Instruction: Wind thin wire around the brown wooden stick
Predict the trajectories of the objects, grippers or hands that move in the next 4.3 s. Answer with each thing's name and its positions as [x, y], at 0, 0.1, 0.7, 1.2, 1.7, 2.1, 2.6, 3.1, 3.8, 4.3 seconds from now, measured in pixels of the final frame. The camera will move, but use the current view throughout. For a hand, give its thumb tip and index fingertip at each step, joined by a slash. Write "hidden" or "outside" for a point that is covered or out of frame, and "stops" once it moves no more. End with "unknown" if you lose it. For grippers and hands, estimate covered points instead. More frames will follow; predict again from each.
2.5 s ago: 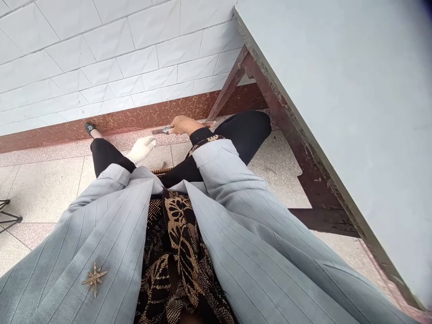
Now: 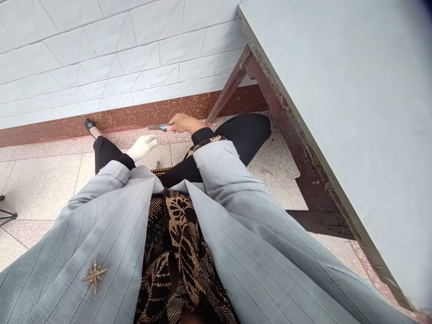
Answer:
brown wooden stick wrapped with wire: [165, 127] [166, 133] [167, 103] [166, 129] [162, 140] [165, 114] [166, 142] [162, 139] [167, 137] [162, 121]
left hand: [157, 141]/[156, 146] [155, 140]/[155, 144] [159, 137]/[156, 145] [160, 142]/[157, 147] [152, 133]/[149, 138] [159, 137]/[155, 145] [155, 138]/[154, 142] unknown
right hand: [167, 131]/[171, 133] [168, 137]/[171, 139] [161, 105]/[163, 115] [167, 133]/[169, 134] [163, 145]/[167, 146] [162, 120]/[164, 121] [169, 143]/[172, 145] [162, 143]/[164, 144] [169, 141]/[173, 141] [157, 127]/[162, 132]

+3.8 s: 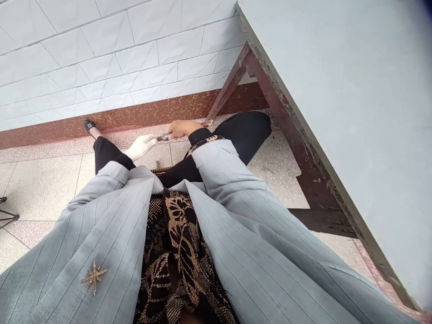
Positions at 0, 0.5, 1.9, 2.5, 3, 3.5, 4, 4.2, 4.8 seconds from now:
brown wooden stick wrapped with wire: [167, 137] [161, 121] [164, 111] [166, 137] [162, 131] [165, 127] [164, 148] [161, 121] [166, 122]
right hand: [169, 141]/[173, 141] [157, 127]/[161, 132] [159, 114]/[166, 121] [167, 140]/[172, 142] [161, 137]/[166, 138] [167, 132]/[171, 134] [167, 153]/[171, 151] [159, 128]/[163, 131] [167, 127]/[170, 128]

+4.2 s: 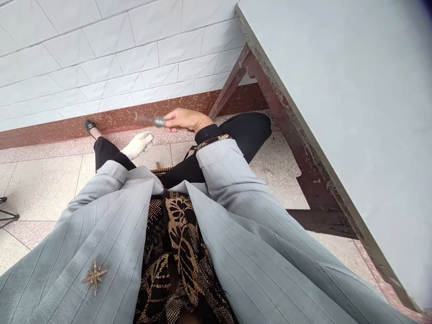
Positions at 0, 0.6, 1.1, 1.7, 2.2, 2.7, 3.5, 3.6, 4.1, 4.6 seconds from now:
brown wooden stick wrapped with wire: [161, 121] [166, 122] [166, 148] [165, 113] [165, 135] [161, 121] [166, 150] [163, 145] [164, 118] [166, 142]
left hand: [156, 135]/[153, 143] [161, 141]/[156, 149] [158, 135]/[153, 143] [160, 139]/[157, 147] [159, 144]/[156, 150] [159, 136]/[157, 144] [156, 143]/[154, 147] [156, 138]/[154, 143] [158, 141]/[155, 146] [155, 143]/[153, 148]
right hand: [159, 129]/[164, 131] [167, 128]/[170, 128] [169, 152]/[175, 150] [160, 116]/[168, 121] [167, 140]/[172, 140] [157, 126]/[165, 130] [168, 153]/[173, 151] [165, 150]/[168, 148] [162, 123]/[168, 125] [168, 145]/[172, 145]

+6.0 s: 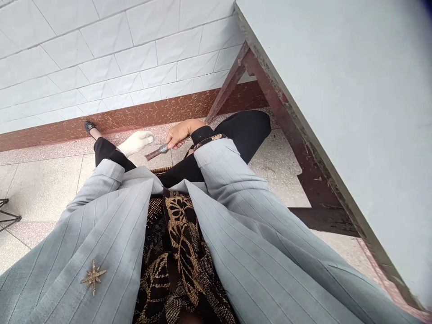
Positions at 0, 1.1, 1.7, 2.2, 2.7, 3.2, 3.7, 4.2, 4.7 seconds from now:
brown wooden stick wrapped with wire: [165, 148] [166, 139] [160, 123] [166, 129] [163, 141] [164, 120] [166, 148] [162, 117] [163, 134]
left hand: [153, 139]/[151, 143] [155, 140]/[153, 145] [156, 136]/[153, 142] [158, 142]/[155, 148] [156, 134]/[153, 138] [158, 140]/[155, 146] [156, 144]/[153, 148] [157, 137]/[157, 145] [156, 145]/[154, 151]
right hand: [166, 153]/[171, 151] [168, 143]/[174, 143] [159, 131]/[165, 134] [168, 133]/[173, 136] [162, 146]/[168, 146] [159, 124]/[167, 127] [166, 154]/[174, 150] [159, 120]/[167, 125] [165, 139]/[171, 139]

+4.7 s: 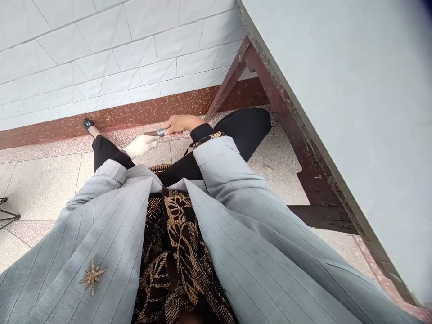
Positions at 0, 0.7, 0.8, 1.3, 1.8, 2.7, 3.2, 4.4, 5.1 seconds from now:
brown wooden stick wrapped with wire: [163, 132] [163, 113] [163, 114] [163, 129] [162, 143] [162, 125] [161, 138] [163, 149] [164, 119]
left hand: [156, 143]/[154, 149] [159, 136]/[156, 145] [157, 136]/[155, 145] [155, 142]/[153, 148] [158, 137]/[156, 141] [155, 141]/[152, 148] [157, 136]/[154, 141] [153, 138]/[153, 142] [157, 141]/[154, 148]
right hand: [164, 137]/[170, 137] [158, 115]/[163, 124] [157, 115]/[165, 123] [164, 134]/[170, 135] [162, 147]/[169, 146] [162, 130]/[168, 132] [158, 140]/[165, 143] [163, 152]/[170, 150] [163, 122]/[168, 126]

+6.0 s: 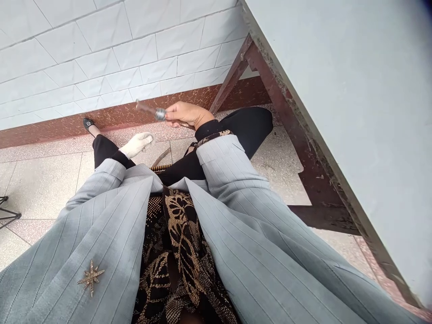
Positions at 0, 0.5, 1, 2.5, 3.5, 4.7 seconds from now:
brown wooden stick wrapped with wire: [162, 115] [166, 121] hidden [161, 120] [161, 144] [161, 144]
right hand: [156, 121]/[163, 127] [165, 124]/[171, 126] unknown

